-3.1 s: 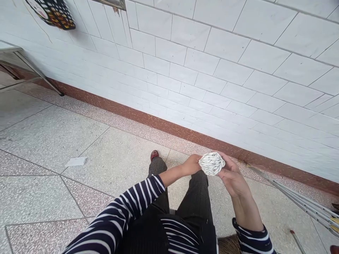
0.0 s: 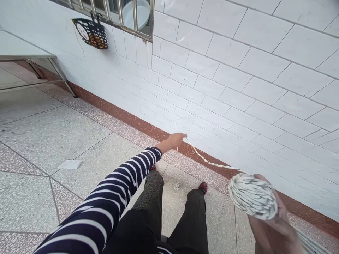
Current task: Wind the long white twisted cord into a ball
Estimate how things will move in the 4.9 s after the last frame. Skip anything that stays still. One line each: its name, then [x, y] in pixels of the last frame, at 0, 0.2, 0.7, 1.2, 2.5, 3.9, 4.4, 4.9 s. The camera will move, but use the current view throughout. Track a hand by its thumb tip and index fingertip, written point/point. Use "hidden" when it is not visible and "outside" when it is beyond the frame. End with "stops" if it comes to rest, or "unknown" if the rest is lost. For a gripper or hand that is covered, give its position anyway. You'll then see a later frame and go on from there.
ball of white twisted cord: [253, 196] [222, 180] [213, 172] [193, 192] [184, 219] [244, 252] outside outside
left hand: [183, 139]/[186, 137] [190, 159]/[195, 154] [196, 194]/[193, 202] [190, 184]/[190, 188] [185, 208]/[182, 211] [186, 159]/[186, 161] [180, 151]/[182, 152] [168, 144]/[170, 145]
right hand: [267, 212]/[256, 181] [225, 186]/[225, 168] [213, 176]/[216, 165] [192, 196]/[194, 185] [187, 222]/[183, 209] unknown

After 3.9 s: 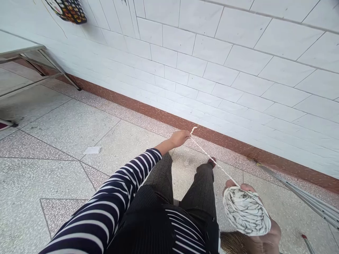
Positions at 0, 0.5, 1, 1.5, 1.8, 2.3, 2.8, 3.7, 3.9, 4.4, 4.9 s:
ball of white twisted cord: [246, 211] [281, 235] [336, 247] [281, 186] [212, 140] [268, 166] [282, 206] [206, 167] [191, 179] [211, 175] [205, 171]
left hand: [190, 137]/[191, 139] [183, 130]/[186, 130] [171, 124]/[173, 125] [176, 130]/[177, 130] [207, 139]/[211, 149] [181, 135]/[178, 139] [190, 129]/[193, 125] [196, 169]/[195, 172] [196, 164]/[195, 167] [197, 178]/[196, 185] [194, 188]/[192, 192]

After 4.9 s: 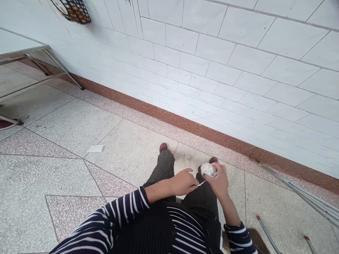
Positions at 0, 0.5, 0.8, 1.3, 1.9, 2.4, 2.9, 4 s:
ball of white twisted cord: [208, 170] [210, 187] [218, 175] [251, 175] [236, 153] [203, 177] [224, 164] [265, 185]
left hand: [196, 187]/[195, 190] [199, 172]/[200, 172] [201, 160]/[204, 162] [191, 156]/[195, 159] [202, 172]/[199, 177] [200, 162]/[200, 165] [196, 162]/[199, 163] [183, 147]/[186, 150]
right hand: [207, 175]/[212, 167] [212, 192]/[211, 174] [221, 180]/[221, 162] [249, 180]/[246, 161] [231, 157]/[240, 148] [204, 182]/[203, 169] [229, 170]/[227, 158] [274, 193]/[271, 176]

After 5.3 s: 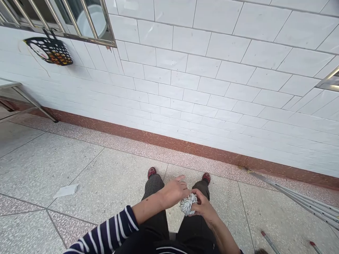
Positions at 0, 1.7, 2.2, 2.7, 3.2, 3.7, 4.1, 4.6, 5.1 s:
ball of white twisted cord: [189, 204] [282, 205] [299, 183] [275, 181] [227, 151] [298, 158] [220, 161] [206, 169] [205, 172]
left hand: [186, 192]/[187, 196] [178, 162]/[178, 161] [167, 163]/[167, 169] [171, 157]/[173, 153] [190, 179]/[188, 186] [174, 167]/[177, 169] [185, 163]/[189, 155] [189, 196]/[186, 202] [188, 192]/[182, 200]

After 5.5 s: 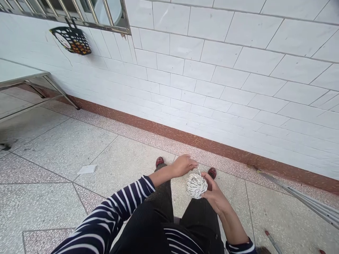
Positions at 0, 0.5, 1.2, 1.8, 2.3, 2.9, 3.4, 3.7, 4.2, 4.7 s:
ball of white twisted cord: [197, 185] [217, 166] [207, 188] [237, 178] [249, 170] [250, 162] [220, 157] [238, 155] [240, 154] [224, 154]
left hand: [196, 167]/[193, 171] [189, 187]/[184, 191] [194, 177]/[194, 179] [188, 165]/[192, 168] [184, 164]/[181, 171] [182, 165]/[181, 172] [209, 166]/[207, 173] [195, 170]/[196, 177] [187, 169]/[189, 169] [205, 169]/[202, 178]
right hand: [199, 194]/[198, 177] [214, 169]/[220, 160] [209, 197]/[209, 176] [237, 183]/[239, 170] [253, 177]/[251, 163] [251, 170]/[253, 155] [221, 163]/[224, 149] [238, 163]/[243, 150] [241, 162]/[245, 149] [221, 163]/[226, 147]

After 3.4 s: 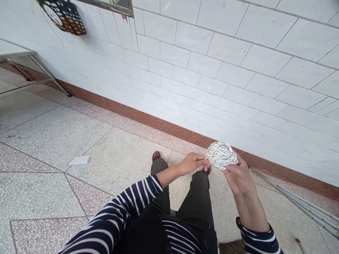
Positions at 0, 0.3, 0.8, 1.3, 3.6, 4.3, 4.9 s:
ball of white twisted cord: [221, 155] [239, 154] [244, 153] [226, 152] [259, 162] [286, 162] [225, 147]
left hand: [209, 163]/[207, 170] [194, 167]/[195, 173] [185, 165]/[187, 165] [205, 166]/[201, 174] unknown
right hand: [224, 161]/[227, 147] [241, 161]/[245, 149] [245, 161]/[249, 148] [224, 161]/[229, 146] [260, 169]/[265, 153] [283, 165]/[290, 150] [224, 154]/[231, 140]

